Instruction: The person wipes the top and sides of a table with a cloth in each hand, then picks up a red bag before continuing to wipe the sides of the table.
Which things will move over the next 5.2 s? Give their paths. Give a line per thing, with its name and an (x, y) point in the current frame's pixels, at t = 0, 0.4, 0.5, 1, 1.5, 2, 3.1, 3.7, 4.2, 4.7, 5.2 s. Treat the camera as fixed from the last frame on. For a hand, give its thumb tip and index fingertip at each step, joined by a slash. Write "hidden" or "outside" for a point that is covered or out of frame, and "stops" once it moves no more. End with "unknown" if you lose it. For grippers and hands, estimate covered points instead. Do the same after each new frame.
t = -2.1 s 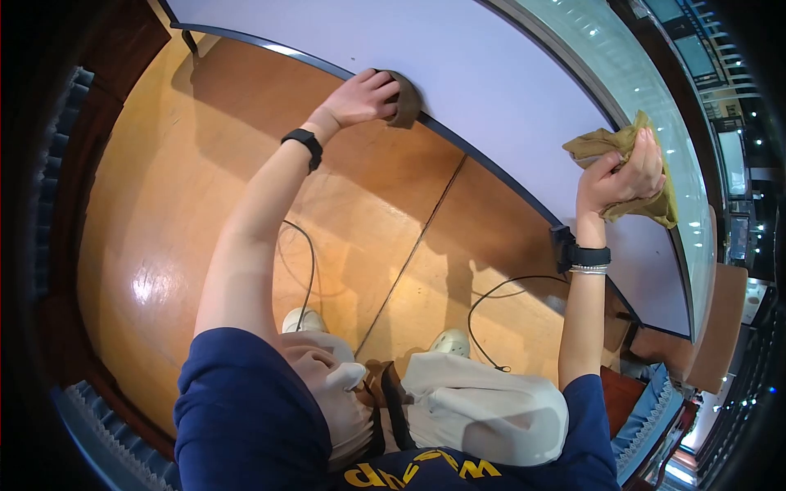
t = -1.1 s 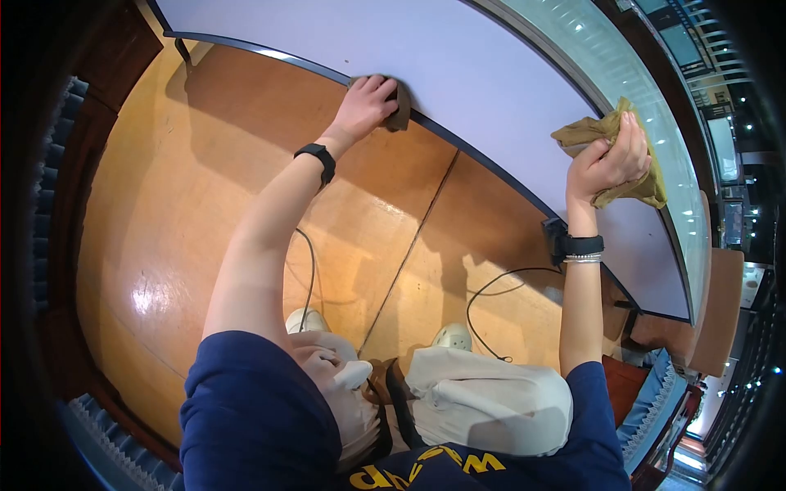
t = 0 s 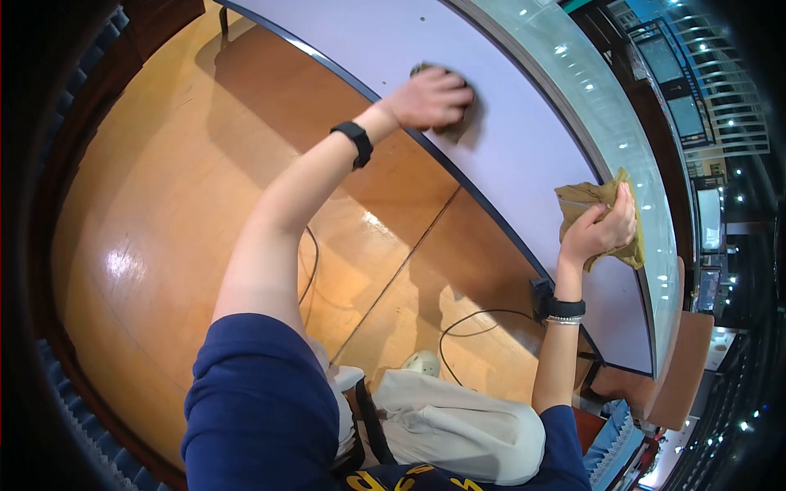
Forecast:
dark olive cloth: (450, 106) (398, 54) (403, 81) (410, 80) (406, 128) (462, 52) (355, 81) (419, 123) (385, 49) (425, 113) (408, 24)
yellow-olive cloth: (601, 218) (584, 219) stops
left hand: (446, 111)/(447, 109) (396, 54)/(395, 40) (398, 84)/(401, 70) (404, 81)/(409, 72) (402, 136)/(410, 131) (456, 46)/(455, 34) (352, 70)/(358, 61) (400, 114)/(398, 114) (365, 39)/(370, 38) (402, 124)/(406, 123) (398, 39)/(393, 38)

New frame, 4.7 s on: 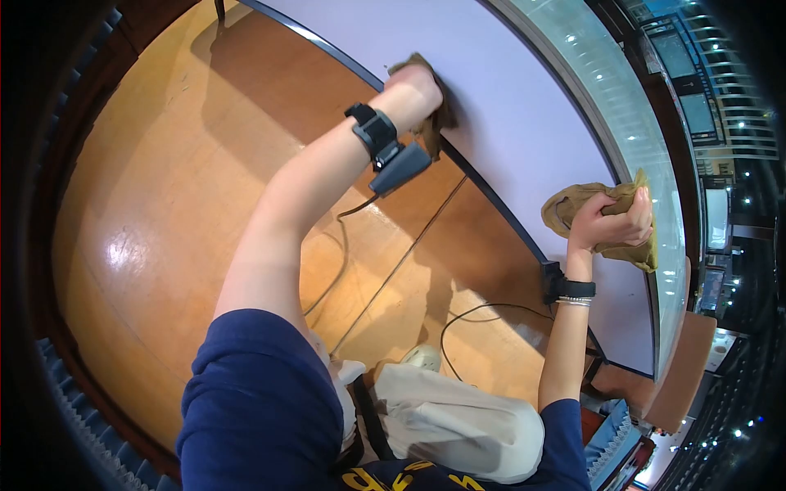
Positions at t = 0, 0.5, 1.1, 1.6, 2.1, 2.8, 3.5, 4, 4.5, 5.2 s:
dark olive cloth: (431, 98) (411, 4) (447, 23) (430, 23) (475, 68) (354, 46) (339, 22) (402, 80) (367, 35) (386, 23)
left hand: (406, 109)/(411, 109) (401, 21)/(395, 19) outside (438, 43)/outside (481, 74)/(473, 25) (353, 42)/(321, 28) (346, 18)/(321, 0) (418, 77)/(378, 45) (396, 41)/(363, 9) (430, 40)/outside

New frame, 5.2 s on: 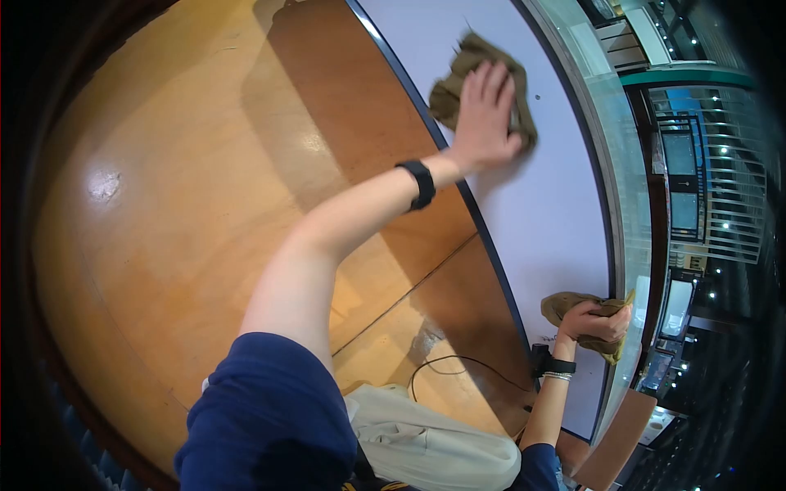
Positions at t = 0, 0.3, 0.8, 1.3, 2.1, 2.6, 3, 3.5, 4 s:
dark olive cloth: (484, 96) (488, 96) (477, 126) (424, 57) (402, 67) (409, 62) (415, 86) (197, 154) (334, 19)
yellow-olive cloth: (588, 320) (588, 320) (587, 321) (588, 322) (589, 321) (588, 322) (591, 322) (595, 245) (507, 9)
left hand: (514, 131)/(509, 79) (512, 115)/(511, 64) (493, 146)/(498, 97) (439, 39)/(413, 30) (430, 74)/(409, 44) (440, 75)/(415, 44) (400, 51)/(425, 64) (182, 112)/(217, 111) outside
right hand: (603, 304)/(628, 305) (603, 305)/(627, 305) (604, 305)/(628, 305) (602, 305)/(628, 305) (605, 303)/(629, 305) (603, 304)/(628, 305) (611, 312)/(629, 304) (617, 207)/(631, 183) outside

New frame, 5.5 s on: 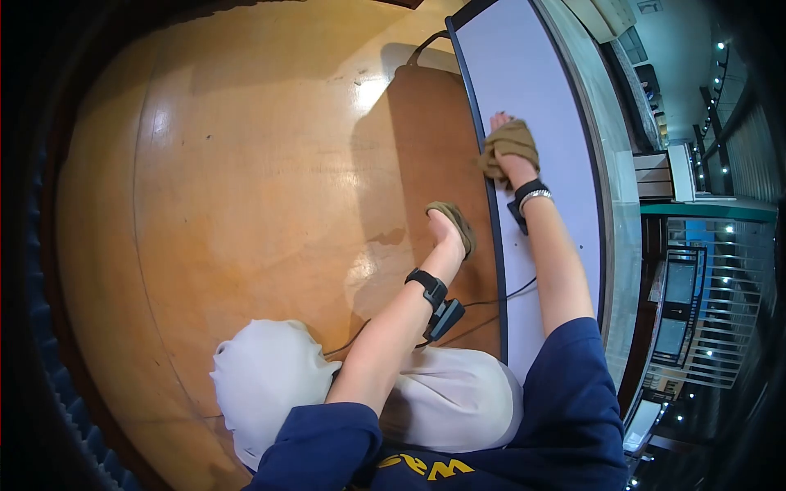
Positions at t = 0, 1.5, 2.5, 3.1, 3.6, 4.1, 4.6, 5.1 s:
dark olive cloth: (453, 225) (448, 207) (445, 206) (445, 206) (449, 165) (505, 39) hidden hidden
yellow-olive cloth: (507, 151) (506, 143) (441, 150) (424, 162) (514, 200) (624, 283) (607, 280) (618, 275)
left hand: (432, 207)/(448, 208) (425, 198)/(442, 194) (419, 200)/(441, 196) (407, 184)/(420, 170) (426, 141)/(447, 146) outside unknown
right hand: (496, 138)/(495, 118) (496, 128)/(494, 112) (420, 153)/(421, 155) (406, 166)/(407, 168) (515, 180)/(504, 184) (651, 273)/(660, 258) (620, 273)/(633, 264) (634, 278)/(636, 262)

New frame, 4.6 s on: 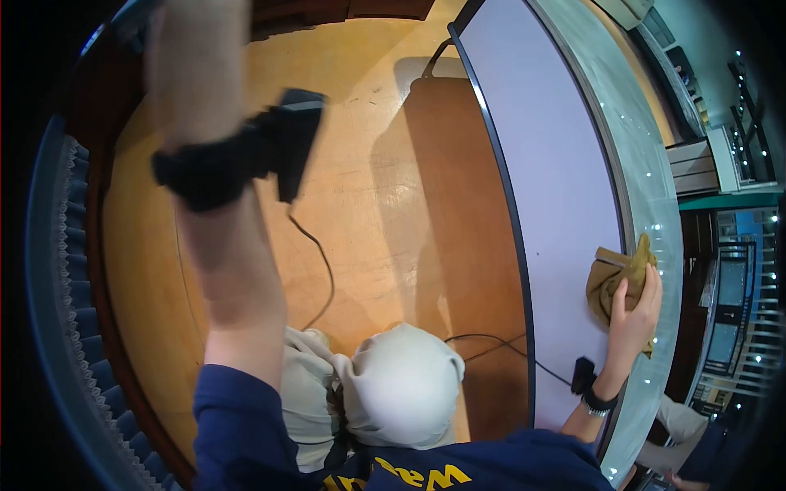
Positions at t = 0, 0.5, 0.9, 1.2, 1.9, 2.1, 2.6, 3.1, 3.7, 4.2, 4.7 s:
dark olive cloth: hidden hidden hidden hidden (266, 33) (216, 53) (241, 22) (344, 44) (288, 68) (339, 74) (358, 79)
yellow-olive cloth: (619, 288) (631, 282) (513, 182) (503, 268) (499, 351) (523, 345) (506, 418) outside (360, 476) (377, 490) (533, 422)
red tote bag: (463, 449) (463, 449) (463, 449) (463, 449) (463, 449) (463, 449) (463, 449) (463, 449) (463, 449) (470, 463) (505, 347)
right hand: (634, 279)/(650, 268) (650, 285)/(654, 266) (534, 178)/(535, 168) (509, 244)/(507, 243) (503, 324)/(502, 327) (523, 323)/(526, 329) (501, 406)/(513, 407) outside (368, 481)/outside outside/(391, 490) (508, 427)/(515, 395)

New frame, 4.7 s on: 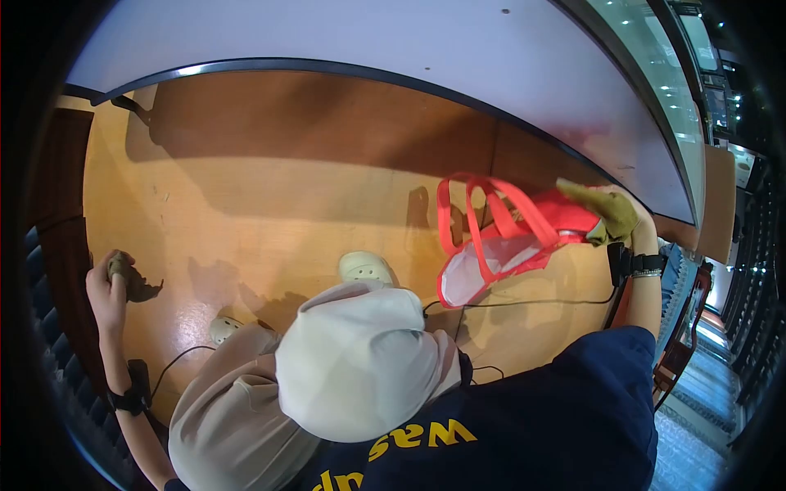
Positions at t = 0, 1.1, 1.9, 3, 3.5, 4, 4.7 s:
dark olive cloth: (130, 279) (223, 235) (212, 279) (219, 289) (199, 290) stops
yellow-olive cloth: (605, 212) (612, 280) hidden hidden (444, 285) (434, 277) (422, 267)
red tote bag: (522, 236) (409, 197) (413, 255) (371, 189) (366, 186) stops
left hand: (115, 274)/(123, 265) (272, 280)/(283, 260) (274, 360)/(292, 361) (210, 260)/(219, 243) (182, 260)/(193, 251) (181, 264)/(192, 256) (178, 265)/(190, 257)
right hand: (589, 236)/(566, 201) (586, 255)/(597, 215) (622, 265)/(652, 219) (393, 302)/(399, 265) (388, 295)/(385, 255) (386, 289)/(382, 255) (376, 276)/(384, 267)

